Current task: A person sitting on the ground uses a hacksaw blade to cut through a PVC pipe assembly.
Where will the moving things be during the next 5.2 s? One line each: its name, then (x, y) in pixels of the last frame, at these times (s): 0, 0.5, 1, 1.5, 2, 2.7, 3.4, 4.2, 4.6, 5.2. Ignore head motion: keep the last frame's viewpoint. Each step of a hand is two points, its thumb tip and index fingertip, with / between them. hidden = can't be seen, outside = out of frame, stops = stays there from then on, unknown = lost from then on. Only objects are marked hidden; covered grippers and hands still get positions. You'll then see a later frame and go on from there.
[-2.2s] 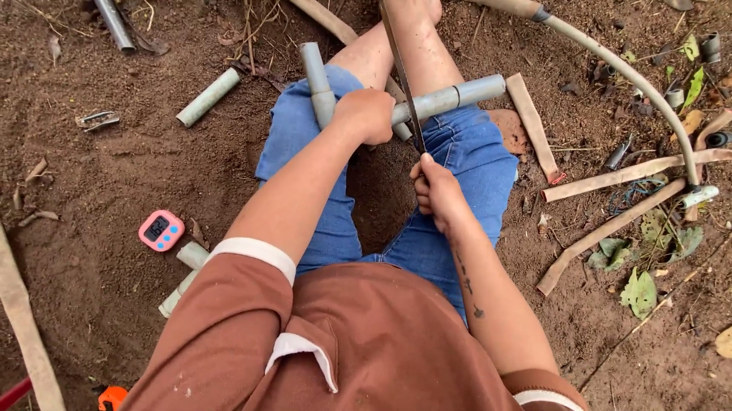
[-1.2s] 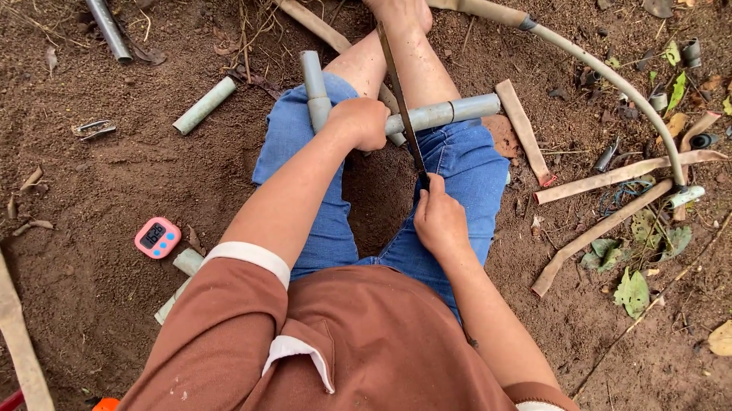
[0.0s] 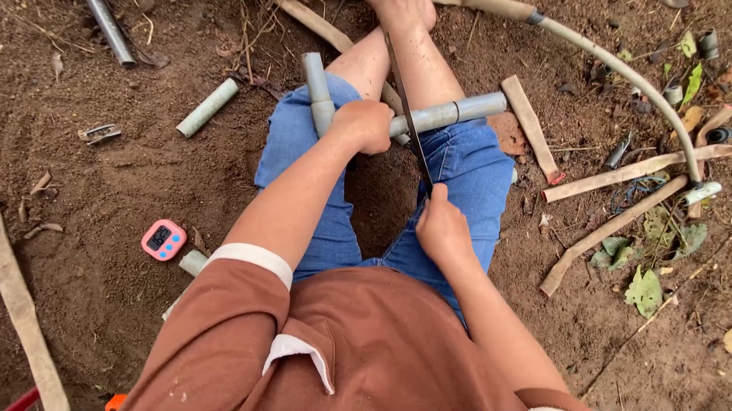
hacksaw blade with black handle: (408, 114) (412, 121) (410, 117) (408, 112) (409, 113) (402, 92) (397, 80) (409, 90) (420, 116) (415, 109)
right hand: (431, 206)/(434, 204) (431, 207)/(436, 207) (433, 207)/(437, 203) (432, 202)/(436, 196) (432, 203)/(435, 198) (430, 180)/(429, 178) (424, 166)/(423, 160) (431, 175)/(437, 173) (433, 202)/(444, 198) (431, 190)/(437, 188)

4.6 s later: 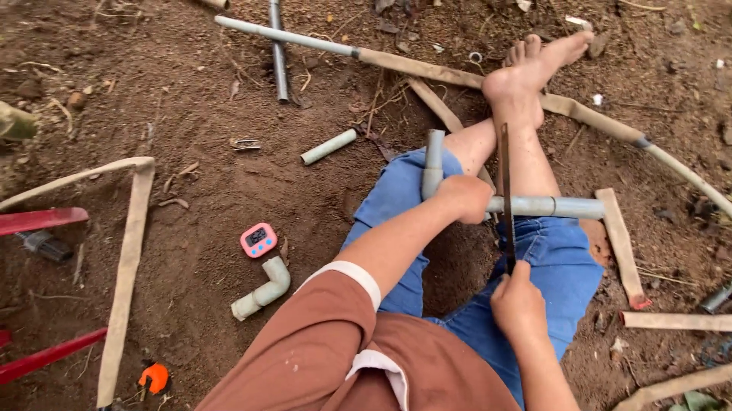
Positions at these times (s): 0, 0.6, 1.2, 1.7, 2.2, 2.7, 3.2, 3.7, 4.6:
hacksaw blade with black handle: (507, 200) (502, 192) (496, 177) (492, 174) (492, 174) (494, 182) (498, 196) (498, 201) (496, 181)
right hand: (504, 281)/(516, 280) (504, 269)/(509, 269) (505, 257)/(510, 246) (501, 255)/(504, 248) (502, 256)/(505, 249) (507, 264)/(511, 255) (507, 280)/(509, 276) (507, 287)/(508, 283) (503, 260)/(504, 259)

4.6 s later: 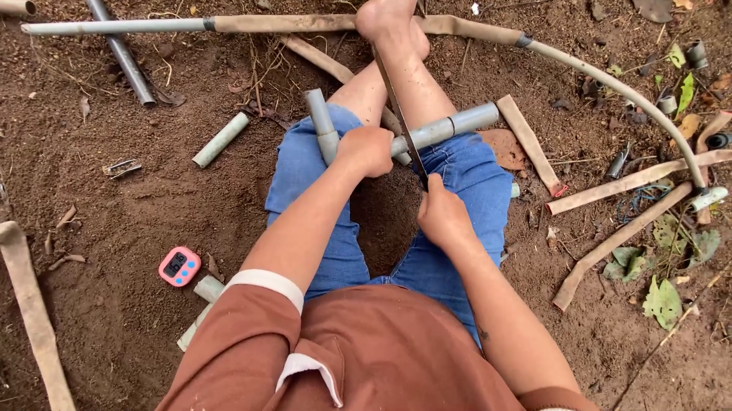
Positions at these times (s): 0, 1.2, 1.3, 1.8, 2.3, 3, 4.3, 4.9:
hacksaw blade with black handle: (400, 118) (459, 100) (454, 143) (421, 119) (419, 119) (417, 130) (459, 115) (449, 122)
left hand: (381, 161)/(379, 155) (395, 130)/(389, 142) (390, 125)/(389, 131) (365, 106)/(377, 101) (362, 104)/(375, 94) (371, 108)/(382, 84) (363, 87)/(354, 68) (396, 117)/(391, 110)
right hand: (428, 195)/(429, 193) (457, 197)/(455, 189) (453, 200)/(452, 193) (441, 202)/(441, 199) (441, 204)/(442, 202) (439, 208)/(443, 200) (469, 205)/(474, 194) (462, 218)/(451, 211)

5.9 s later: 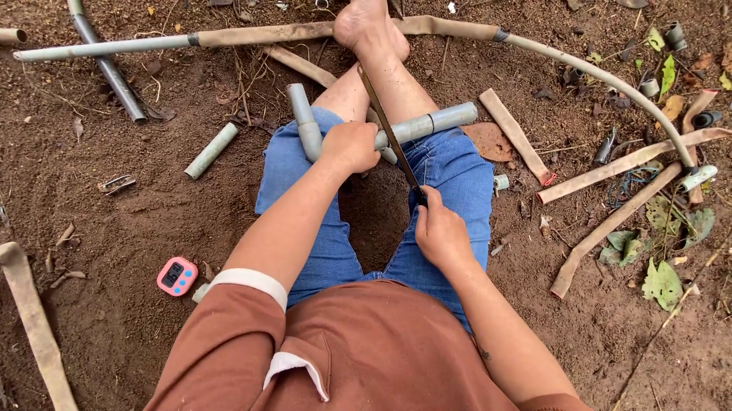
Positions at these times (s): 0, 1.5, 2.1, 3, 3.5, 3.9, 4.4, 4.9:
hacksaw blade with black handle: (391, 137) (389, 132) (394, 138) (388, 123) (379, 105) (376, 101) (380, 113) (382, 117)
right hand: (424, 210)/(424, 192) (426, 217)/(427, 202) (424, 213)/(425, 213) (414, 183)/(399, 194) (406, 165)/(391, 176) (404, 160)/(391, 171) (407, 169)/(395, 180) (412, 175)/(399, 184)

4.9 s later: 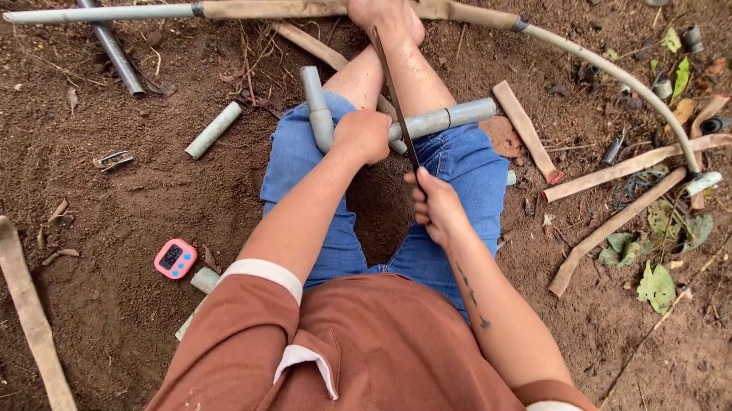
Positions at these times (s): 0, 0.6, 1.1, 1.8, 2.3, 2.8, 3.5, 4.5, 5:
left hand: (374, 147)/(375, 141) (374, 142)/(374, 136) (388, 147)/(384, 136) (390, 141)/(387, 128) (386, 140)/(384, 134) (374, 140)/(372, 135) stops
right hand: (423, 169)/(409, 177) (417, 162)/(403, 178) (420, 172)/(421, 173) (422, 169)/(422, 154) (425, 169)/(425, 162) (423, 175)/(423, 160) (421, 179)/(423, 179) stops

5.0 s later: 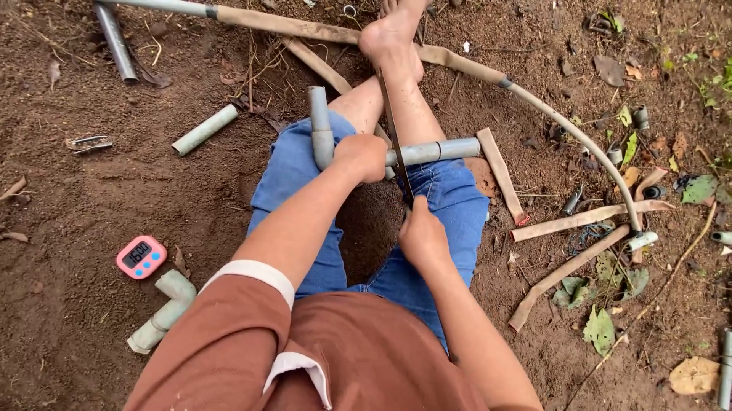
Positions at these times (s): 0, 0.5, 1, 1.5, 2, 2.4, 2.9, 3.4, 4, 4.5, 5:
hacksaw blade with black handle: (393, 137) (393, 133) (388, 122) (387, 121) (394, 138) (393, 124) (405, 124) (404, 117) (389, 117) (389, 114) (392, 124)
grey L-shaped PVC pipe assembly: (391, 158) (392, 158) (389, 155) (390, 159) (396, 170) (396, 164) (410, 159) (407, 156) (393, 156) (393, 156) (394, 150)
left hand: (371, 169)/(371, 169) (371, 168)/(370, 168) (369, 167)/(367, 166) (371, 169)/(368, 170) (376, 181)/(373, 180) (380, 182)/(374, 175) (392, 168)/(391, 166) (387, 171)/(388, 159) (374, 168)/(374, 165) (374, 166)/(373, 166) (374, 159)/(373, 163)
right hand: (415, 214)/(415, 213) (413, 208)/(412, 207) (410, 200)/(408, 193) (409, 195)/(408, 192) (413, 211)/(413, 210) (408, 193)/(416, 193) (423, 194)/(430, 194) (416, 184)/(423, 180) (411, 194)/(413, 189) (411, 193)/(411, 186) (415, 197)/(417, 193)

